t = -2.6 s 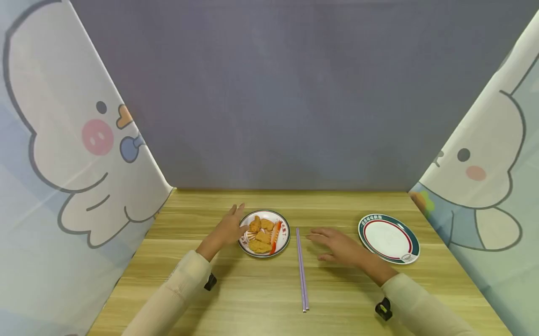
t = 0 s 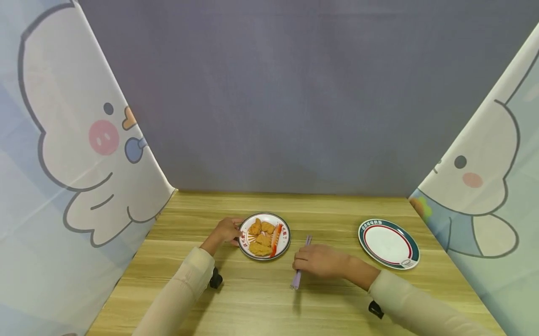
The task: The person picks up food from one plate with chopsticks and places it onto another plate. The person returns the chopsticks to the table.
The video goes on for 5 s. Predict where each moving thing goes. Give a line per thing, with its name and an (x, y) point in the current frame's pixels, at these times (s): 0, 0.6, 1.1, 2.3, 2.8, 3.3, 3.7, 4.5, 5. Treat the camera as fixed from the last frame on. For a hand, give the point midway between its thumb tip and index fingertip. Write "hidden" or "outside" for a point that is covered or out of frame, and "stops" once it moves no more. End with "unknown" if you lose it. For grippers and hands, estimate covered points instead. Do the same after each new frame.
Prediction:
pair of purple chopsticks: (302, 262) (313, 233) (314, 232) (313, 220) (307, 219) (300, 220) (297, 220) (303, 220) (308, 220)
right hand: (297, 275) (314, 235) (313, 233) (306, 219) (301, 217) (295, 218) (291, 221) (299, 220) (305, 218)

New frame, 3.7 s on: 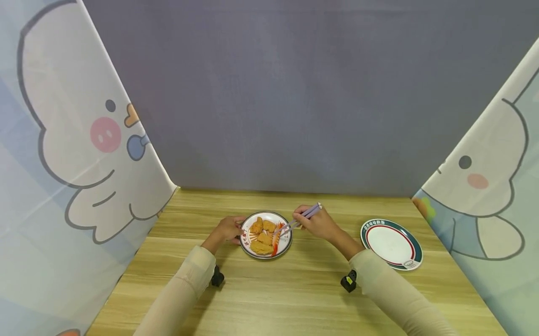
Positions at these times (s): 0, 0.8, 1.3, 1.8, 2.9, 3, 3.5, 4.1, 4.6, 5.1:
pair of purple chopsticks: (298, 219) (304, 220) (310, 220) (306, 220) (301, 224) (302, 224) (310, 221) (323, 218) (340, 216) (357, 218)
red-orange shrimp: (277, 239) (280, 236) (282, 235) (281, 241) (279, 236) (279, 235) (284, 228) (292, 223) (303, 221) (319, 218)
right hand: (293, 221) (300, 219) (306, 218) (302, 220) (295, 227) (297, 226) (307, 221) (322, 215) (338, 212) (359, 214)

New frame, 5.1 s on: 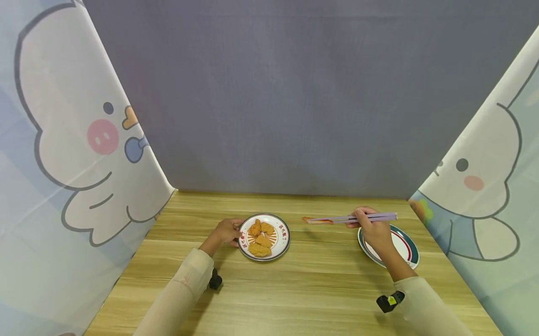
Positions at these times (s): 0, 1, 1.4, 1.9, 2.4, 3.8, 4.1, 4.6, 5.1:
pair of purple chopsticks: (355, 219) (401, 227) (413, 234) (423, 240) (424, 246) (421, 242) (414, 236) (392, 230) (372, 227)
red-orange shrimp: (317, 220) (355, 221) (367, 225) (378, 230) (377, 239) stops
right hand: (356, 215) (407, 224) (419, 229) (431, 234) (428, 241) (426, 235) (416, 231) (395, 226) (374, 223)

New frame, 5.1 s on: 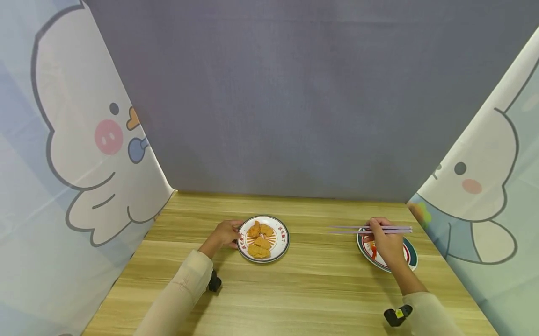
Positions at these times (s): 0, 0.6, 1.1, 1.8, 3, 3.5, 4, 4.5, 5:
pair of purple chopsticks: (371, 230) (348, 231) (326, 233) (306, 234) (294, 236) (295, 236) (294, 239) (297, 237) (303, 235)
right hand: (373, 225) (349, 226) (326, 229) (305, 229) (293, 232) (294, 232) (291, 235) (294, 234) (302, 231)

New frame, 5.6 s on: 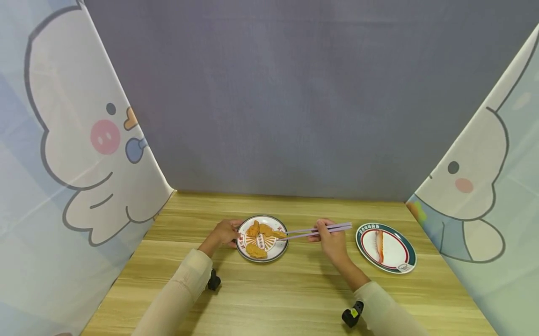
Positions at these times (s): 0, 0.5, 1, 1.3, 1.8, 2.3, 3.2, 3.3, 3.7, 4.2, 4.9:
pair of purple chopsticks: (315, 231) (328, 231) (343, 231) (354, 231) (374, 234) (393, 240) (405, 247) (405, 247) (413, 247) (413, 246) (386, 236)
small fried chicken piece: (279, 234) (289, 232) (304, 230) (314, 228) (332, 228) (349, 229) (362, 234) (362, 236) (367, 236) stops
right hand: (316, 227) (330, 226) (348, 226) (359, 226) (381, 229) (403, 235) (416, 242) (417, 243) (421, 242) (418, 239) (395, 232)

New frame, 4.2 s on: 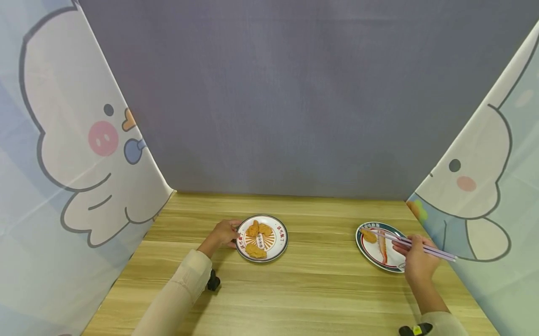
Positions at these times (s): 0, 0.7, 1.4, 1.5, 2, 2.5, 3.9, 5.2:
pair of purple chopsticks: (414, 245) (387, 235) (360, 232) (355, 232) (338, 234) (325, 235) (299, 240) (294, 241)
right hand: (419, 238) (396, 231) (366, 228) (362, 228) (344, 229) (332, 230) (300, 235) (298, 235)

